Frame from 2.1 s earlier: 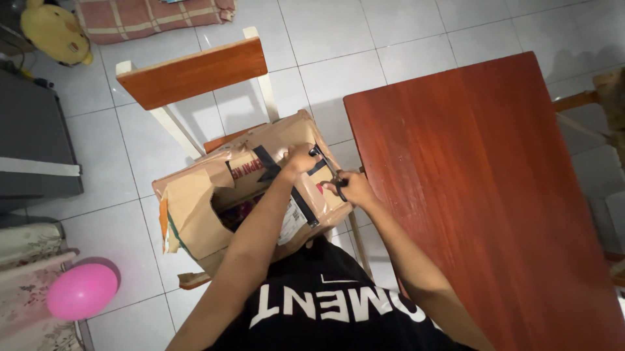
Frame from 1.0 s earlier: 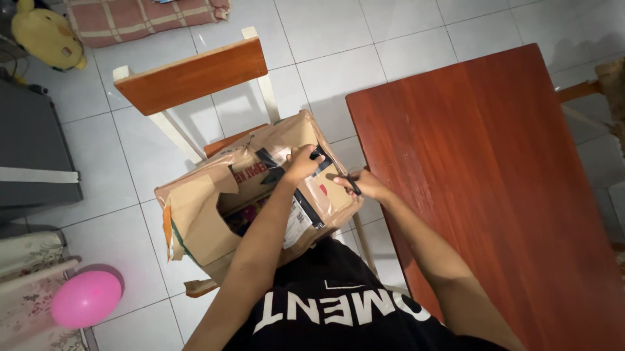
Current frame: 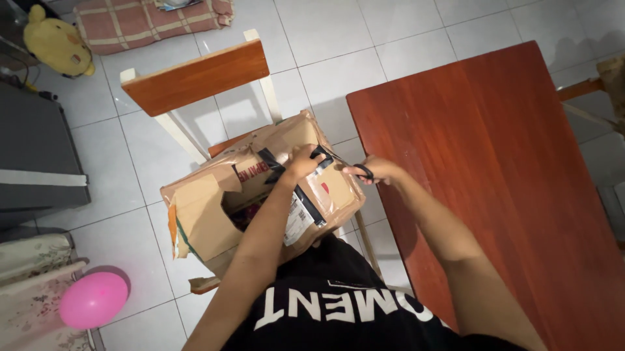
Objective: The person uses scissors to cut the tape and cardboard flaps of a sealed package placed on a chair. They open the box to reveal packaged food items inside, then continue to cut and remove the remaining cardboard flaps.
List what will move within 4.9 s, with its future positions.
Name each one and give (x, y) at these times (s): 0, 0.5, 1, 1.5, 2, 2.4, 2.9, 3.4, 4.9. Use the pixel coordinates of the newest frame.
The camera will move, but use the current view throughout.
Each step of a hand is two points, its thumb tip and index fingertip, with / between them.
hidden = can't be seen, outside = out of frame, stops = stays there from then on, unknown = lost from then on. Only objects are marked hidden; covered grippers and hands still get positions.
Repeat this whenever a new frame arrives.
black-handled scissors: (353, 170) (359, 144) (358, 166) (346, 167) (345, 154) (340, 138) (345, 157) (339, 166) (347, 172)
right hand: (343, 168)/(361, 178) (349, 152)/(373, 152) (348, 169)/(365, 179) (335, 166)/(349, 179) (335, 156)/(354, 168) (331, 147)/(354, 151) (337, 162)/(354, 172) (331, 162)/(344, 180) (341, 174)/(350, 181)

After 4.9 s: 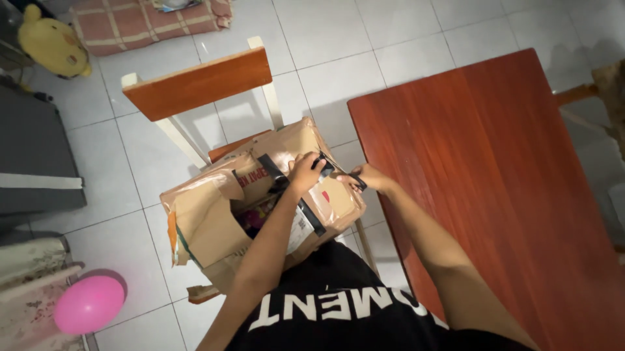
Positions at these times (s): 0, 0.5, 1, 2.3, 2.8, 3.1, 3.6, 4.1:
black-handled scissors: (349, 175) (348, 158) (354, 174) (394, 149) stops
left hand: (326, 157)/(322, 155) (326, 157)/(322, 155) (327, 157)/(323, 156) (328, 168)/(320, 167) (319, 174)/(316, 175) (308, 185)/(300, 178) (297, 188)/(302, 172) (291, 163)/(278, 174)
right hand: (341, 178)/(350, 184) (345, 165)/(358, 169) (346, 180)/(359, 185) (328, 156)/(332, 156) (327, 153)/(328, 158) (322, 153)/(323, 153) (295, 182)/(297, 173) (297, 170)/(303, 177)

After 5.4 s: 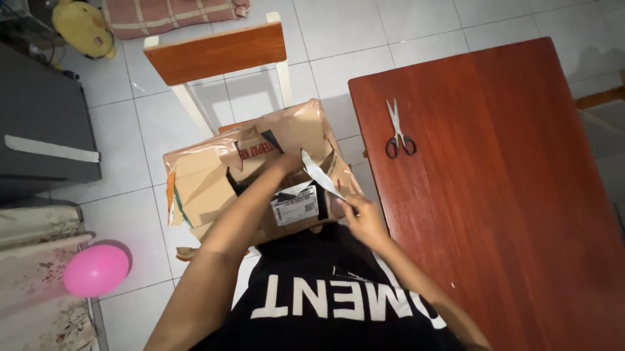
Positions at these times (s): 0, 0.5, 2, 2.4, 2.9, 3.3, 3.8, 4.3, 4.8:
taped cardboard box: (264, 179) (265, 179) (265, 182) (264, 191) (264, 185) (268, 182) (266, 182) (254, 182) (242, 181)
left hand: (308, 168)/(303, 168) (356, 168)/(340, 168) (311, 163)/(303, 178) (279, 192)/(271, 202) (225, 194)/(174, 179) (221, 184)/(170, 181) (202, 186)/(166, 183) (205, 185)/(162, 182) (207, 189)/(161, 178)
right hand: (337, 198)/(338, 207) (340, 213)/(340, 220) (355, 270)/(352, 253) (283, 221)/(278, 190) (285, 221)/(290, 212) (299, 237)/(304, 234) (310, 258)/(310, 258) (301, 246)/(305, 243) (288, 229)/(290, 225)

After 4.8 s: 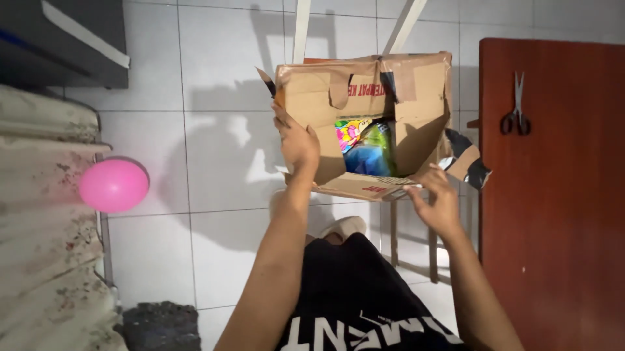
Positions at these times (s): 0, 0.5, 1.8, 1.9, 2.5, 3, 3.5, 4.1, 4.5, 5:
black-handled scissors: (518, 108) (518, 108) (518, 108) (518, 108) (518, 108) (518, 108) (511, 124) (492, 125) (475, 139) (430, 161)
taped cardboard box: (363, 129) (360, 123) (360, 116) (359, 116) (381, 131) (359, 145) (357, 144) (343, 153) (351, 132) (369, 134)
left hand: (308, 129)/(273, 106) (310, 133)/(278, 109) (323, 151)/(305, 117) (320, 145)/(312, 122) (438, 136)/(421, 117) (447, 138)/(429, 133) (441, 137)/(427, 135) (430, 134)/(420, 136) (441, 119)/(410, 120) (352, 148)/(346, 145)
right hand: (406, 188)/(410, 184) (414, 179)/(396, 177) (420, 101)/(422, 88) (411, 104)/(415, 90) (536, 147)/(548, 134) (505, 154)/(523, 140) (495, 143)/(510, 140) (488, 136)/(498, 132) (471, 147)/(480, 142) (427, 164)/(426, 162)

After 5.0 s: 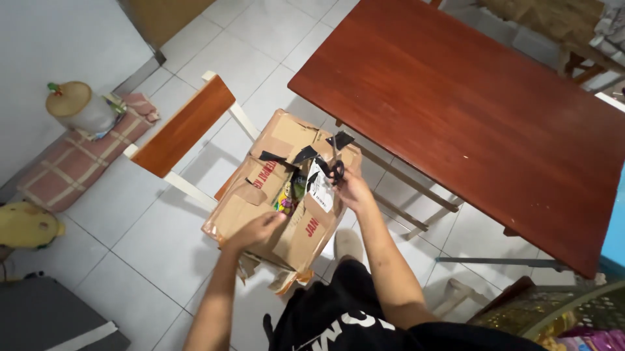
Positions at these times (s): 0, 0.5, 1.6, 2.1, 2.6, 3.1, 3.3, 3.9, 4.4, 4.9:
taped cardboard box: (283, 197) (283, 199) (279, 188) (286, 189) (285, 186) (284, 186) (282, 187) (283, 182) (289, 189) (287, 195)
left hand: (283, 218)/(281, 217) (324, 226)/(319, 204) (338, 204)/(343, 207) outside (155, 320)/(178, 320) (117, 270)/(127, 276) (130, 295)/(169, 277) (285, 159)/(274, 145) (309, 136)/(313, 126) (317, 142)/(320, 140)
right hand: (337, 168)/(336, 167) (307, 188)/(329, 169) (315, 175)/(337, 155) (331, 178)/(354, 155) (333, 179)/(353, 165) (330, 182)/(350, 166) (329, 185)/(349, 168) (319, 181)/(344, 165) (321, 186)/(348, 169) (311, 188)/(341, 173)

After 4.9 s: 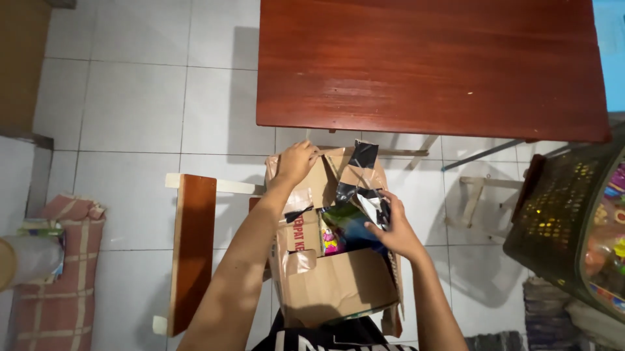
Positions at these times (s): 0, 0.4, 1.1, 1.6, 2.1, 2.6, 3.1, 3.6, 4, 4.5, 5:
black-handled scissors: (373, 195) (361, 180) (349, 155) (332, 153) (329, 154) (332, 148) (334, 176) (327, 175) (330, 174) (325, 178) (324, 176)
taped cardboard box: (334, 236) (330, 237) (326, 236) (325, 235) (331, 237) (326, 233) (324, 233) (321, 227) (324, 229) (324, 231) (322, 234)
right hand: (365, 224)/(380, 189) (374, 196)/(370, 171) (359, 170)/(364, 156) (344, 164)/(348, 159) (337, 156)/(339, 157) (343, 136)/(343, 140) (333, 186)/(337, 181) (322, 180)/(328, 185) (337, 186)/(340, 181) (319, 170)/(320, 187) (320, 163)/(316, 181)

